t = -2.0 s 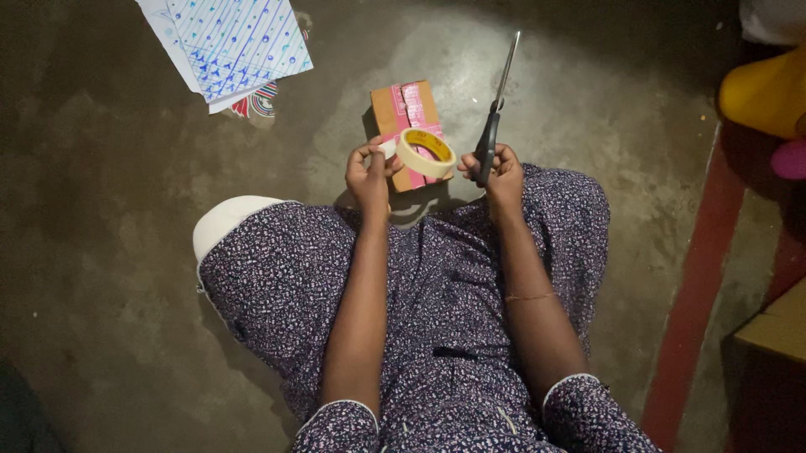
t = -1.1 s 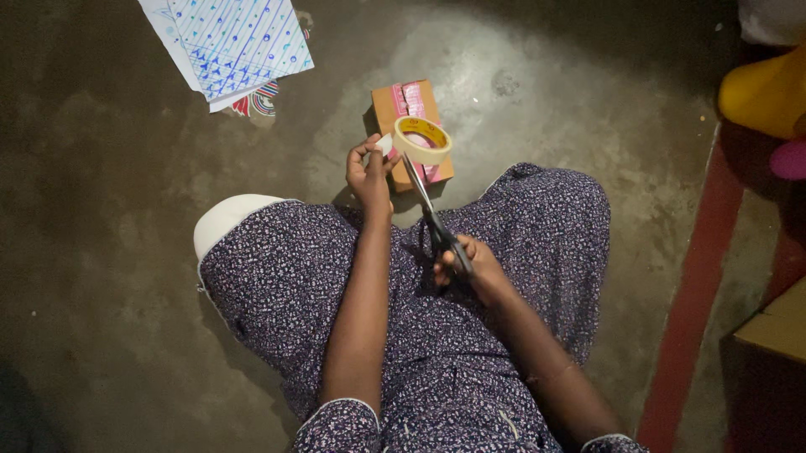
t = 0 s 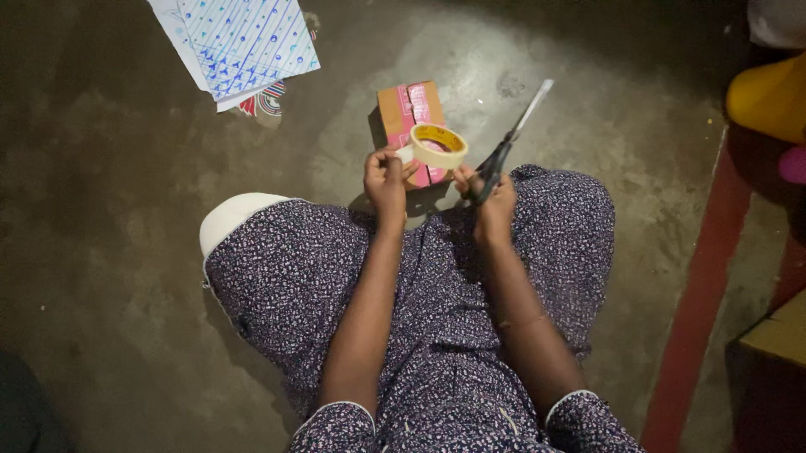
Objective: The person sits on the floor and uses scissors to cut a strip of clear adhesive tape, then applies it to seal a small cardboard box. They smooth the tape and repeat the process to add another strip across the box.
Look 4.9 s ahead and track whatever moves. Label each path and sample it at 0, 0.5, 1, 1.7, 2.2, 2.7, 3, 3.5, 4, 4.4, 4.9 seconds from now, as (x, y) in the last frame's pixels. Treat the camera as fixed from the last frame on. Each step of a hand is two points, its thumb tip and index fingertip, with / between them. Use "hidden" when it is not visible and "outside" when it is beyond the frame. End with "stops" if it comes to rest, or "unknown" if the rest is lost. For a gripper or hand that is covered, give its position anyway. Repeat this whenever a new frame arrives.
roll of cream tape: (438, 146) (439, 137) (437, 135) (430, 132) (429, 132) (429, 137) stops
black-handled scissors: (509, 140) (519, 118) (510, 109) (459, 181) (437, 213) (437, 208) stops
right hand: (467, 173)/(479, 175) (473, 142)/(478, 143) (464, 143)/(469, 142) (466, 210)/(469, 216) (450, 242)/(457, 248) (448, 237)/(452, 241) (444, 233)/(447, 237) stops

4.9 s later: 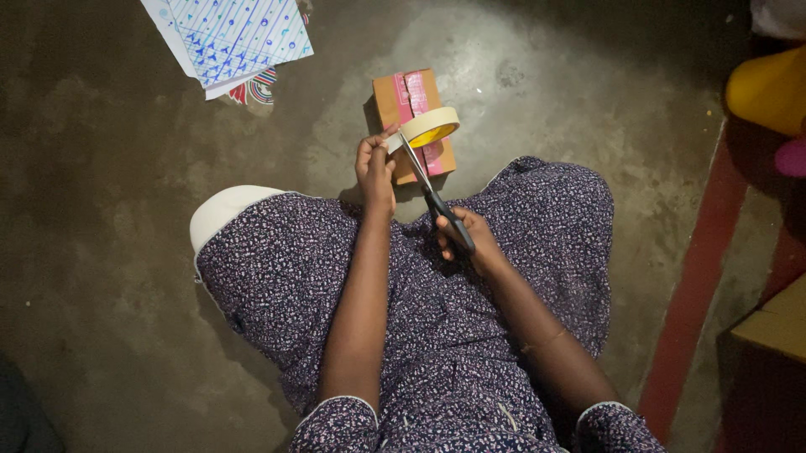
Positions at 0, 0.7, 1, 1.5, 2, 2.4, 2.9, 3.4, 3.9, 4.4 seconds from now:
roll of cream tape: (429, 127) (431, 128) (432, 128) (434, 127) (432, 128) (432, 128) (431, 127) (765, 113) stops
black-handled scissors: (429, 193) (428, 193) (429, 193) (430, 193) (429, 194) (429, 194) (430, 194) (427, 194) (433, 184) (477, 112)
short strip of tape: hidden hidden hidden hidden hidden hidden hidden (388, 141) (370, 143) (377, 143)
left hand: (382, 144)/(384, 141) (382, 145)/(384, 141) (382, 144)/(384, 140) (383, 144)/(385, 140) (383, 145)/(385, 140) (383, 145)/(385, 141) (379, 143)/(380, 137) (377, 144)/(378, 141) (363, 145)/(364, 135) (367, 142)/(371, 135)
right hand: (436, 219)/(439, 225) (435, 222)/(439, 227) (435, 221)/(438, 227) (435, 220)/(439, 226) (436, 222)/(440, 228) (434, 224)/(439, 228) (436, 223)/(440, 229) (434, 222)/(440, 229) (437, 217)/(449, 223) (475, 150)/(499, 151)

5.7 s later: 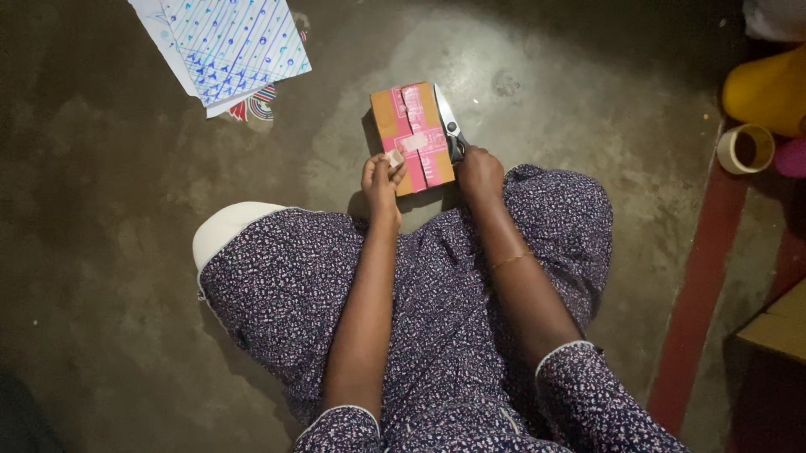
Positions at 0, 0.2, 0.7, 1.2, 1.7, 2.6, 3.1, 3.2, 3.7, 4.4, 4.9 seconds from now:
roll of cream tape: (746, 148) (746, 148) (746, 148) (746, 148) (746, 148) (746, 148) (746, 148) (746, 148) (746, 148) outside outside
short strip of tape: (394, 159) (394, 156) (395, 156) (397, 161) (395, 164) (394, 167) (388, 174) (384, 174) (377, 168) (355, 169) (355, 172)
left hand: (384, 159)/(386, 157) (385, 159)/(385, 156) (386, 160)/(388, 157) (387, 163)/(387, 160) (385, 167)/(386, 164) (386, 167)/(387, 162) (379, 173)/(380, 169) (377, 174)/(376, 169) (368, 168)/(372, 164) (348, 172)/(359, 167) (346, 173)/(357, 168)
right hand: (462, 161)/(470, 160) (460, 163)/(468, 160) (453, 158)/(468, 159) (486, 142)/(500, 140) (520, 135)/(538, 131) (649, 165)/(671, 169) (666, 187)/(692, 184) (672, 187)/(701, 184) (711, 193)/(741, 183) (721, 185)/(753, 176) (728, 182)/(765, 170)

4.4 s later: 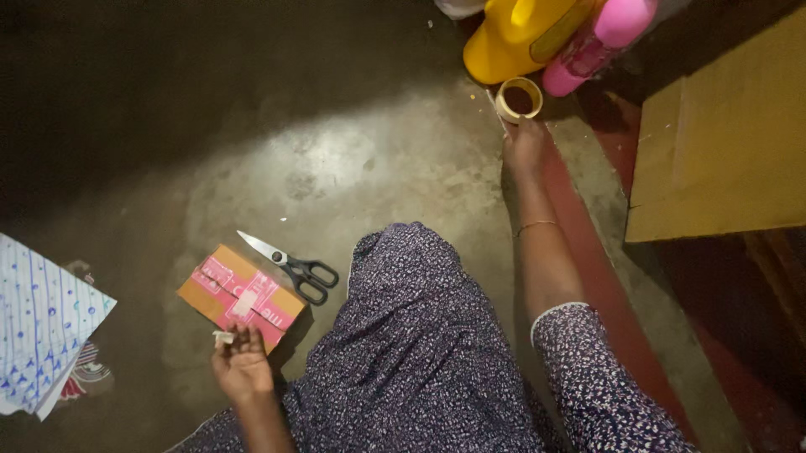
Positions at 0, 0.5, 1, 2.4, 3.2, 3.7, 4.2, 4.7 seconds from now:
roll of cream tape: (519, 101) (521, 102) (523, 103) (521, 107) (499, 98) (464, 102) (439, 107) (421, 111)
short strip of tape: (223, 337) (225, 339) (226, 339) (266, 272) (444, 134) (436, 133) (409, 135) (392, 138)
left hand: (217, 346)/(226, 332) (217, 348)/(225, 335) (218, 345)/(232, 333) (255, 276)/(260, 268) (439, 137)/(437, 133) (430, 134)/(429, 132) (403, 135)/(403, 135) (388, 143)/(387, 138)
right hand: (508, 136)/(520, 117) (512, 129)/(525, 107) (516, 122)/(520, 104) (520, 120)/(516, 113) (498, 116)/(492, 107) (459, 132)/(457, 120) (441, 135)/(434, 123) (424, 142)/(417, 128)

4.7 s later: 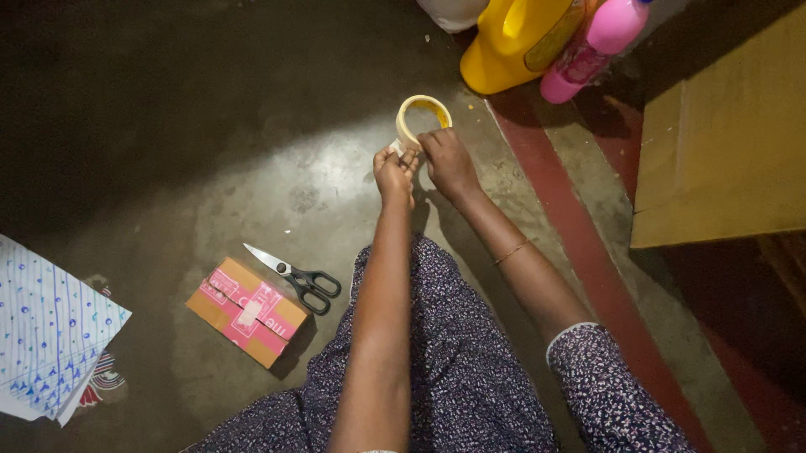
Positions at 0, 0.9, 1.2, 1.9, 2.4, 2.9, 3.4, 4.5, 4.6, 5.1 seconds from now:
roll of cream tape: (424, 121) (381, 149) (360, 160) (328, 189) (309, 221) (294, 233) (293, 234) (296, 236) (295, 234) (286, 244)
short strip of tape: (397, 147) (353, 181) (344, 188) (315, 216) (298, 245) (291, 251) (295, 255) (294, 263) (294, 263) (285, 278)
left hand: (393, 152)/(392, 147) (350, 181)/(351, 176) (337, 191)/(336, 187) (309, 217)/(307, 212) (291, 248)/(289, 243) (287, 255)/(286, 250) (288, 255)/(290, 251) (288, 259)/(291, 259) (286, 260)/(287, 260) (276, 280)/(273, 278)
right hand: (427, 152)/(420, 138) (389, 179)/(379, 171) (368, 185)/(357, 178) (337, 215)/(328, 210) (319, 245)/(306, 241) (304, 259)/(296, 252) (303, 261)/(298, 254) (306, 259)/(304, 255) (304, 259)/(304, 255) (287, 258)/(286, 253)

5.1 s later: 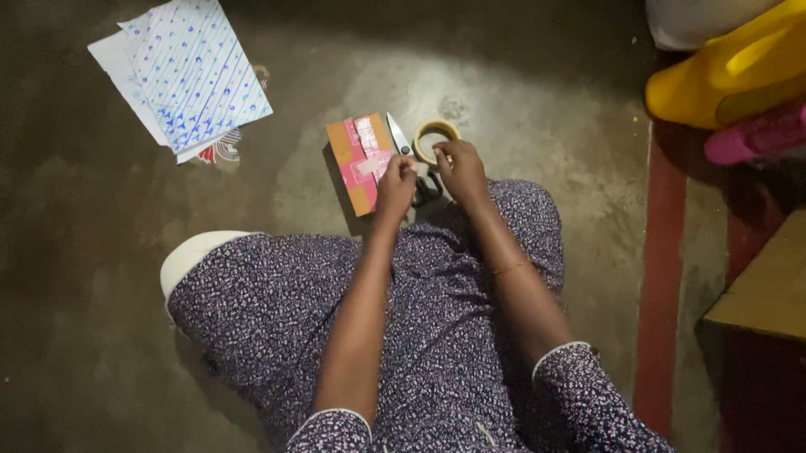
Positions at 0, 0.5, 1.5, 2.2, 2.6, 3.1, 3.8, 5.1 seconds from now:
short strip of tape: (419, 169) (398, 177) (397, 196) (404, 194) (403, 194) (407, 191) (418, 185) (421, 176)
left hand: (414, 165)/(410, 162) (395, 177)/(390, 171) (390, 196)/(388, 190) (369, 195)/(354, 180) (372, 194)/(347, 183) (379, 195)/(356, 184) (375, 185)/(345, 176) (373, 182)/(338, 166)
right hand: (437, 152)/(438, 147) (407, 179)/(410, 170) (405, 196)/(404, 189) (408, 191)/(411, 194) (409, 190)/(411, 191) (412, 186)/(413, 191) (426, 180)/(425, 180) (430, 171)/(430, 172)

